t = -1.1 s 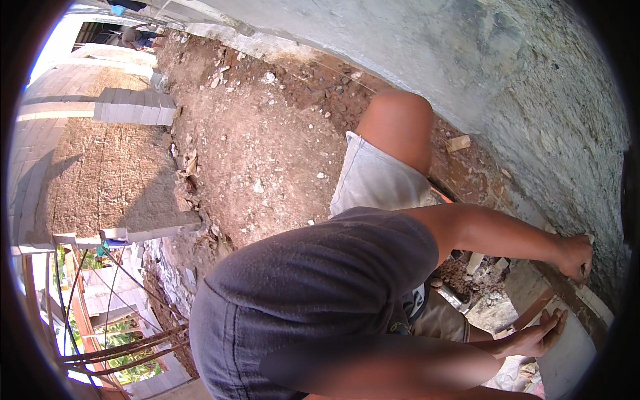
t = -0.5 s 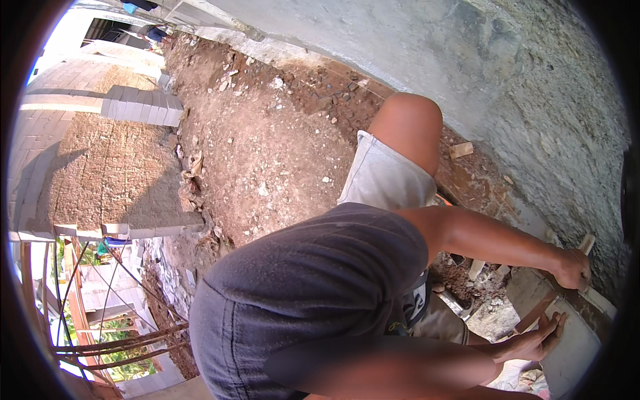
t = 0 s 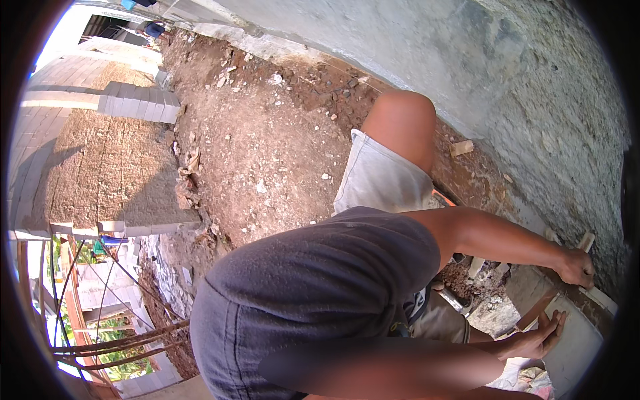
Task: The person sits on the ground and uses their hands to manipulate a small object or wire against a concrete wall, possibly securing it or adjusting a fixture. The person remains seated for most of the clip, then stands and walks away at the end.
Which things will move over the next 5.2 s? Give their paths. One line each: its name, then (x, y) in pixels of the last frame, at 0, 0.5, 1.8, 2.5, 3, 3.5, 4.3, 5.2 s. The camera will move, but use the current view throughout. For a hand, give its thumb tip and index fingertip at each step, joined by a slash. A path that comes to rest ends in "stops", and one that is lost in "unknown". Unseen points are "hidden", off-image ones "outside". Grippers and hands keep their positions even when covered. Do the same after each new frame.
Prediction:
left hand: (587, 289)/(580, 284) (591, 287)/(579, 288) (578, 288)/(578, 287) (584, 284)/(585, 281) (582, 264)/(586, 264) (580, 258)/(587, 256) (580, 257)/(584, 258) (567, 285)/(570, 286)
right hand: (558, 319)/(561, 312) (561, 320)/(566, 316) (563, 300)/(563, 301) (558, 301)/(561, 298) (535, 297)/(538, 295) (564, 308)/(571, 307) (562, 298)/(565, 295) (546, 302)/(552, 294)

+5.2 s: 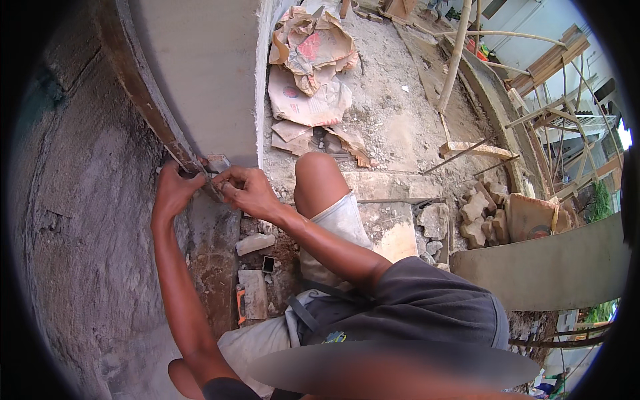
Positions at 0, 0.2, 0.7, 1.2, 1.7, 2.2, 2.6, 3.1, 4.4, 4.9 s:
small wooden block: (197, 312) (197, 312) (197, 312) (197, 312) (197, 312) (197, 312) (205, 310) (196, 266) (216, 311) (229, 300)
pale concrete chunk: (255, 243) (255, 243) (255, 243) (250, 246) (261, 236) (261, 221) stops
left hand: (201, 175)/(200, 166) (196, 176)/(195, 168) (174, 197)/(167, 182) (196, 356)/(189, 358) (256, 378)/(256, 388) (275, 377)/(275, 388) (297, 384)/(294, 389) (285, 386)/(283, 393) (274, 383)/(274, 390) (265, 377)/(269, 388)
right hand: (226, 186)/(219, 181) (234, 191)/(225, 188) (258, 222)/(255, 224) (254, 244)/(246, 230) (267, 232)/(260, 222) (226, 282)/(222, 280) (209, 311)/(201, 307) (202, 266)/(198, 264) (220, 310)/(214, 309) (254, 291)/(247, 292)

